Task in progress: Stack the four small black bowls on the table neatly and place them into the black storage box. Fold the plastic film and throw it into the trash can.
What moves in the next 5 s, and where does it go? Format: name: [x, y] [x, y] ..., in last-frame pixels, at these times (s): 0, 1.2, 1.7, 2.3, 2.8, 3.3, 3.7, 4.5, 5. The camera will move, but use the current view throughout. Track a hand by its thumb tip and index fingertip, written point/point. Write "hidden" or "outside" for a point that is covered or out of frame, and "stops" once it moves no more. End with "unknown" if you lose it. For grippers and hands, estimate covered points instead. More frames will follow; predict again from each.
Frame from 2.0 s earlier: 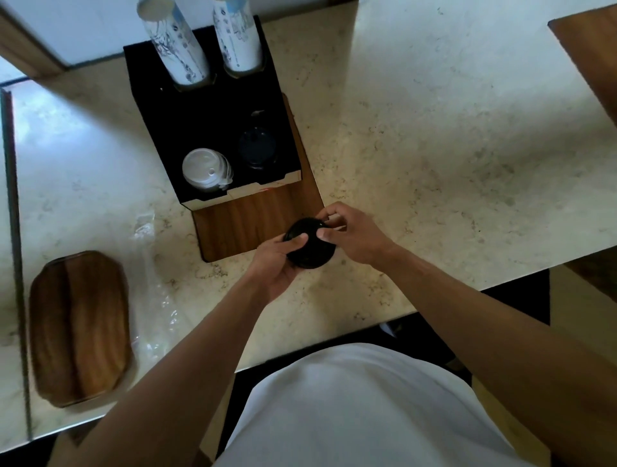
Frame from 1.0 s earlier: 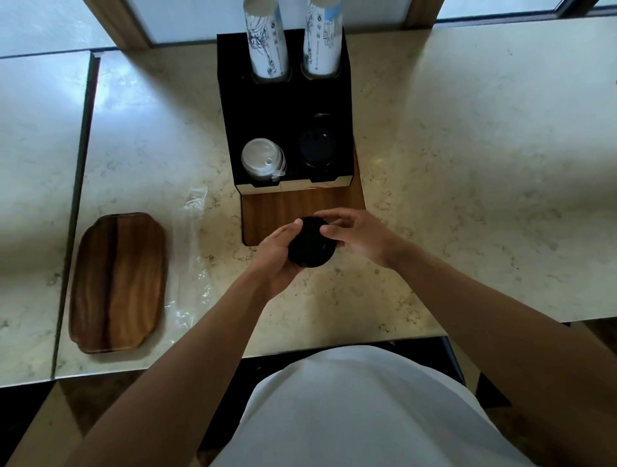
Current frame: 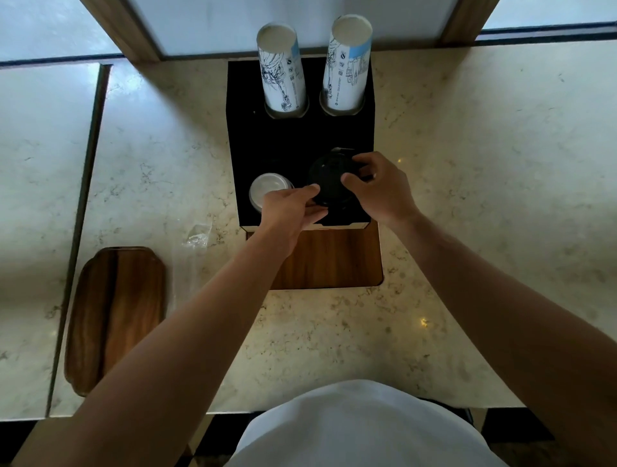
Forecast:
clear plastic film: [191, 265] [191, 265] [191, 265] [191, 265] [191, 265] [191, 265] [191, 265] [234, 316] [284, 312]
left hand: [315, 191]/[313, 196] [318, 188]/[315, 180] [317, 179]/[310, 166] [289, 196]/[280, 183] [255, 251]/[243, 237] [165, 302]/[153, 285] [142, 328]/[150, 332] [213, 310]/[220, 313] [264, 312]/[272, 314]
right hand: [345, 172]/[353, 159] [347, 175]/[350, 165] [352, 171]/[352, 175] [343, 194]/[355, 172] [332, 248]/[345, 220] [257, 292]/[263, 274] [219, 321]/[230, 322] [226, 322]/[239, 311] [288, 310]/[294, 305]

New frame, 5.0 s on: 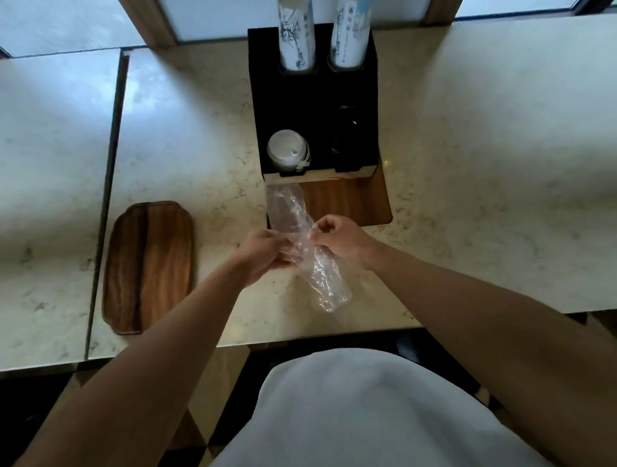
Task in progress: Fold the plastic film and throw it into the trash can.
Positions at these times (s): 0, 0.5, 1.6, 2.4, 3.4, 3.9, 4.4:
clear plastic film: [307, 248] [335, 241] [358, 203] [363, 227] [370, 234] [381, 214] [382, 231]
left hand: [290, 244]/[297, 248] [320, 234]/[317, 243] [328, 258]/[341, 239] [352, 240]/[351, 239] [349, 249]/[359, 231] [358, 240]/[366, 225] [387, 263]/[370, 235]
right hand: [313, 238]/[317, 236] [366, 241]/[357, 242] [395, 248]/[386, 233] [394, 233]/[391, 245] [399, 247]/[397, 233] [420, 239]/[415, 229] [406, 230]/[398, 234]

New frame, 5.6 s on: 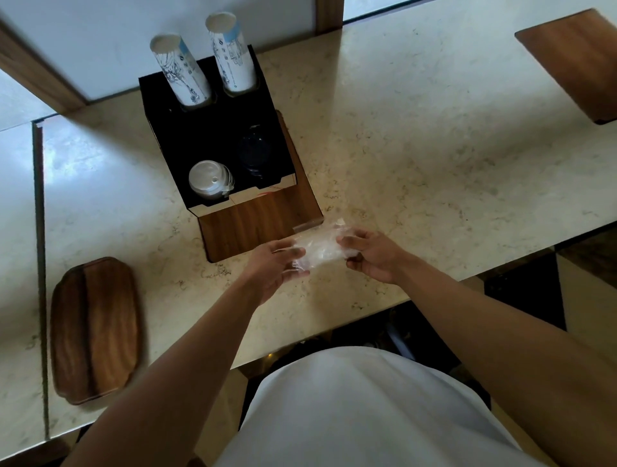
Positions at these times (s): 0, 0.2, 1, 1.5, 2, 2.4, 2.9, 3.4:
clear plastic film: [323, 245] [331, 240] [491, 296] [492, 347] [442, 338] [427, 329] [431, 334] [431, 334]
left hand: [303, 254]/[299, 247] [311, 246]/[304, 240] [451, 280]/[446, 270] [460, 323]/[463, 320] [423, 322]/[425, 321] [414, 315]/[410, 316] [410, 317]/[405, 310] [459, 321]/[449, 314]
right hand: [336, 239]/[332, 235] [350, 235]/[348, 235] [498, 316]/[508, 314] [485, 358]/[493, 361] [435, 355]/[433, 353] [425, 340]/[423, 339] [422, 344]/[427, 341] [473, 347]/[474, 353]

